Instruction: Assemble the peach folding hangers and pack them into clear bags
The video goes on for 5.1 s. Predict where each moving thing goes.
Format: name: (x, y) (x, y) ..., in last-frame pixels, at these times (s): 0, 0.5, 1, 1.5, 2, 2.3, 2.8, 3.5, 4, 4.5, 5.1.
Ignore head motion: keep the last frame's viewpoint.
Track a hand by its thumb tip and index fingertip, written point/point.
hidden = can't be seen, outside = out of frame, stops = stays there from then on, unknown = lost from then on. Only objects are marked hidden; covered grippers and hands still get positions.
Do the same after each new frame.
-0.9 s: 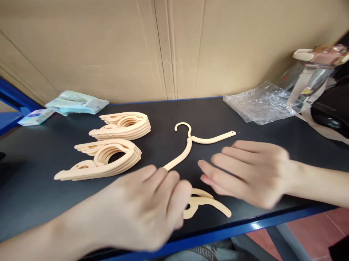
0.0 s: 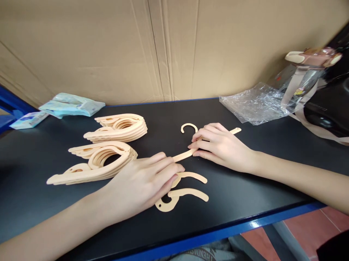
peach folding hanger body with hook: (192, 152) (194, 147) (197, 146) (201, 142) (196, 147) (199, 146) (204, 146) (205, 147) (205, 150) (203, 152) (203, 153)
peach curved hanger extension: (184, 175) (185, 172) (180, 161) (163, 160) (169, 160) (175, 163) (166, 156) (164, 158) (165, 162) (165, 168) hidden
left hand: (178, 176)/(182, 175) (176, 178)/(180, 176) (164, 166)/(181, 157) (157, 154)/(178, 151) (169, 163)/(169, 163) (169, 166)/(166, 169) (158, 162)/(166, 164) (167, 159)/(156, 176) (164, 163)/(163, 174) (176, 172)/(160, 178) (176, 170)/(161, 175)
right hand: (195, 150)/(192, 151) (195, 148)/(194, 149) (199, 139)/(196, 145) (202, 134)/(211, 147) (195, 152)/(189, 148) (196, 151)/(195, 151) (201, 151)/(200, 152) (198, 155)/(205, 153) (199, 159)/(205, 157) (197, 162)/(203, 161) (197, 165)/(200, 162)

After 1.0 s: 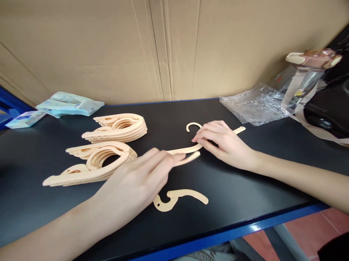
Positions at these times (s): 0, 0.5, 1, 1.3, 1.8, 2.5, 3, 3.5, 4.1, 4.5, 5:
peach folding hanger body with hook: (197, 146) (202, 143) (196, 148) (200, 147) (204, 147) (206, 148) (207, 150) (204, 153) (204, 153) (204, 155) (204, 156)
peach curved hanger extension: (181, 162) (163, 161) (169, 161) (176, 164) (166, 157) (164, 159) (165, 163) (166, 169) hidden hidden hidden
left hand: (164, 167)/(182, 158) (157, 154)/(179, 151) (170, 164)/(169, 164) (170, 167)/(167, 170) (159, 163)/(166, 165) (167, 160)/(157, 177) (165, 164)/(163, 175) (177, 173)/(160, 179) (177, 171)/(161, 176) (176, 173)/(158, 180) (174, 176)/(158, 184)
right hand: (199, 140)/(196, 145) (203, 135)/(212, 148) (195, 153)/(190, 149) (196, 152)/(195, 152) (201, 152)/(201, 153) (199, 156)/(206, 154) (199, 160)/(206, 158) (198, 163)/(203, 162) (198, 166)/(201, 163) (197, 169)/(202, 165) (199, 172)/(203, 168)

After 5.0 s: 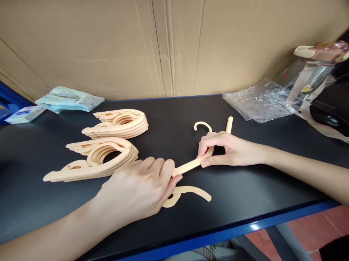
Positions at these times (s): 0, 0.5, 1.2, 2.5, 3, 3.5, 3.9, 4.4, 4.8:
peach folding hanger body with hook: (208, 153) (209, 155) (208, 152) (203, 147) (201, 152) (185, 162) (183, 164) (183, 166) (180, 168)
peach curved hanger extension: hidden hidden (180, 147) (172, 151) (173, 138) (174, 134) (174, 134) (173, 135) (171, 136)
peach curved hanger extension: (180, 190) (180, 190) (180, 190) (180, 190) (180, 190) (180, 190) (180, 190) (185, 179) (211, 141)
left hand: (176, 173)/(160, 181) (168, 178)/(168, 178) (170, 165)/(181, 167) (173, 169)/(172, 159) (178, 166)/(176, 144) (178, 164)/(174, 142) (180, 164)/(178, 143) (180, 160)/(179, 147) (175, 163)/(173, 148)
right hand: (201, 169)/(206, 165) (205, 171)/(207, 164) (200, 168)/(191, 144) (199, 136)/(204, 136) (199, 141)/(202, 139) (200, 177)/(195, 166) (198, 182)/(192, 171) (203, 172)/(200, 172) (215, 136)/(216, 144)

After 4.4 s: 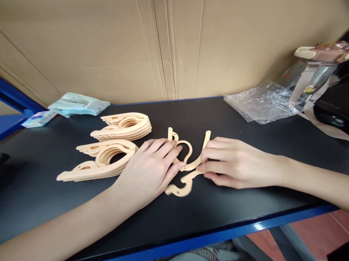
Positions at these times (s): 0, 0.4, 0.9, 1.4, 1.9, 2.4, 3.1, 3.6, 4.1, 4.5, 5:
peach folding hanger body with hook: (185, 167) (182, 169) (181, 170) (184, 173) (184, 172) (175, 172) (161, 143) (159, 151) stops
peach curved hanger extension: (175, 136) (174, 137) (177, 137) (180, 142) (185, 142) (177, 135) (177, 131) stops
peach curved hanger extension: (188, 179) (212, 142) (217, 135) (222, 136) (211, 139) (204, 136) (211, 138) (214, 142) (211, 153) (216, 159) (217, 164)
left hand: (183, 160)/(181, 148) (178, 164)/(176, 149) (184, 169)/(181, 154) (182, 167)/(175, 165) (174, 167)/(191, 164) (189, 175)/(186, 148) (185, 170)/(190, 155) (199, 165)/(203, 167) (202, 169)/(197, 174) (204, 168)/(194, 171) (207, 170)/(194, 172)
right hand: (205, 173)/(202, 172) (216, 137)/(217, 145) (218, 130)/(225, 133) (221, 134)/(224, 135) (216, 139)/(208, 141) (206, 162)/(207, 160) (208, 141)/(208, 140) (214, 147)/(216, 146) (211, 153)/(220, 160) (212, 165)/(227, 167) (210, 186)/(221, 173)

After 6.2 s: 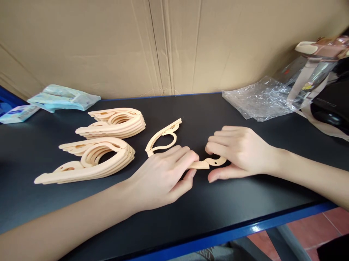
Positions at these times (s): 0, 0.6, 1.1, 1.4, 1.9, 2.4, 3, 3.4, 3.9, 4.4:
peach folding hanger body with hook: (149, 151) (170, 140) (177, 138) (183, 137) (202, 153) (203, 154) (203, 154) (204, 155) stops
peach curved hanger extension: (171, 128) (167, 117) (168, 116) (169, 118) (186, 141) (184, 156) (187, 161) stops
peach curved hanger extension: (219, 160) (209, 156) (206, 164) (206, 132) (197, 133) (186, 145) hidden hidden hidden hidden
left hand: (192, 168)/(194, 169) (189, 168)/(200, 170) (186, 164)/(204, 163) (169, 144)/(185, 133) (182, 151)/(184, 143) (193, 168)/(187, 140) (199, 171)/(194, 140) (199, 173)/(195, 139) (199, 173)/(195, 141) (199, 175)/(196, 142)
right hand: (205, 179)/(215, 158) (201, 162)/(204, 148) (203, 178)/(187, 150) (218, 137)/(194, 128) (208, 132)/(200, 124) (204, 145)/(196, 132) (203, 143)/(193, 135) (203, 145)/(192, 134) (202, 145)/(190, 134) (202, 146)/(189, 135)

